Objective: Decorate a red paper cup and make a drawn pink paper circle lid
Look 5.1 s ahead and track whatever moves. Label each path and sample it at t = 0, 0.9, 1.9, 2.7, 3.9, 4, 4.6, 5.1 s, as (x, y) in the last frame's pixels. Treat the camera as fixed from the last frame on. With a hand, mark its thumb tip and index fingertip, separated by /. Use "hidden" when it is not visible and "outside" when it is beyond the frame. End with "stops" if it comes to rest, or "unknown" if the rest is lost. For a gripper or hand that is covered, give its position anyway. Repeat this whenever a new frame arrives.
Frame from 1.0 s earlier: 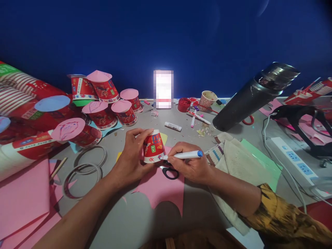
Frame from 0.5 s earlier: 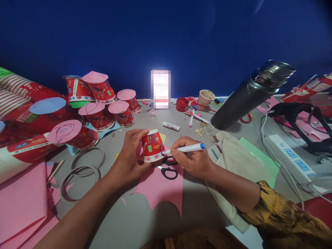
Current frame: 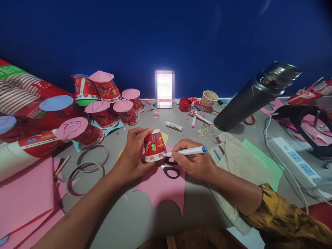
white marker with blue end: (188, 151) (183, 161) (185, 157) (184, 158) (182, 162) (181, 163) (182, 163) (185, 158)
left hand: (163, 158)/(154, 129) (161, 160)/(157, 131) (162, 159)/(158, 132) stops
right hand: (173, 152)/(172, 157) (168, 162)/(167, 165) (169, 158)/(169, 162) (169, 159)/(168, 163) (167, 163)/(166, 168) (166, 163)/(166, 169) (167, 163)/(166, 169) (170, 159)/(168, 165)

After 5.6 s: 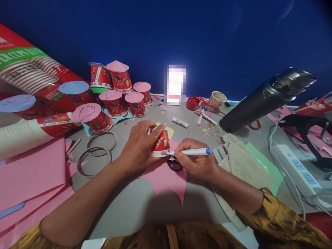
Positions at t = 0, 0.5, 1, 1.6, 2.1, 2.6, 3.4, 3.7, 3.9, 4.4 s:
red printed paper cup: (162, 142) (162, 143) (162, 142) (162, 141) (166, 133) (162, 131) (164, 133) (164, 133) (163, 133) (162, 129)
white marker with blue end: (191, 152) (190, 152) (198, 149) (183, 156) (194, 141) (202, 138) (197, 141) (198, 141) (197, 142) (204, 135)
left hand: (166, 149)/(168, 125) (166, 149)/(167, 125) (168, 149)/(165, 122) (167, 150)/(164, 118) (165, 146)/(161, 121) (160, 146)/(156, 118) (163, 147)/(157, 119) (160, 147)/(157, 119) (162, 147)/(158, 119) (162, 141)/(155, 116)
right hand: (177, 151)/(175, 157) (176, 152)/(174, 158) (181, 145)/(176, 145) (173, 153)/(171, 153) (182, 142)/(184, 137) (187, 138)/(187, 139) (184, 140)/(183, 143) (184, 141)/(183, 143) (185, 141)/(184, 144) (191, 132)/(190, 137)

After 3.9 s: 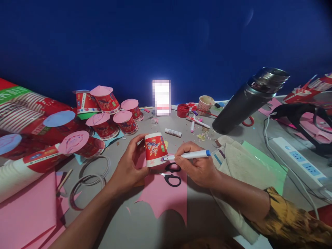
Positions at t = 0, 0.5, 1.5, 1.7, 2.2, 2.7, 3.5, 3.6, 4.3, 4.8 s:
red printed paper cup: (156, 149) (154, 146) (155, 147) (154, 147) (155, 153) (156, 155) (156, 156) (156, 156) (157, 157) (157, 158)
white marker with blue end: (189, 156) (195, 147) (193, 149) (193, 149) (191, 155) (188, 164) (188, 162) (188, 162) (188, 163) (186, 165)
left hand: (156, 165)/(148, 136) (154, 160)/(145, 133) (155, 162)/(146, 134) (155, 162)/(146, 135) (157, 166)/(150, 138) (154, 168)/(152, 140) (160, 168)/(154, 141) (159, 168)/(153, 142) (156, 170)/(157, 143) (154, 173)/(158, 144)
right hand: (176, 157)/(176, 160) (181, 147)/(182, 151) (179, 151)/(180, 154) (179, 151)/(180, 154) (177, 157)/(177, 160) (174, 165)/(173, 169) (175, 164)/(173, 169) (175, 163)/(173, 169) (174, 165)/(173, 170) (172, 167)/(171, 172)

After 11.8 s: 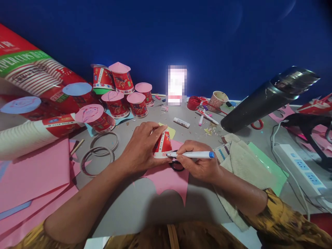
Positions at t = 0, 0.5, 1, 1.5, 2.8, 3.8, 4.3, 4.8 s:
right hand: (178, 155)/(175, 158) (176, 157)/(174, 160) (178, 155)/(176, 159) (177, 154)/(176, 158) (179, 154)/(178, 158) (177, 153)/(175, 156) (177, 152)/(175, 156) (179, 151)/(174, 148)

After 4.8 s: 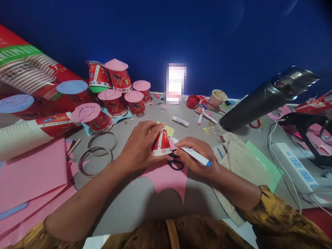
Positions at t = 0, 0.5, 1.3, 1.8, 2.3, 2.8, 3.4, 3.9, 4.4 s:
white marker with blue end: (193, 154) (181, 158) (196, 154) (196, 151) (194, 151) stops
right hand: (177, 151)/(173, 149) (171, 158)/(168, 155) (182, 150)/(177, 146) (182, 150)/(181, 153) (180, 150)/(180, 154) (180, 151)/(179, 155) stops

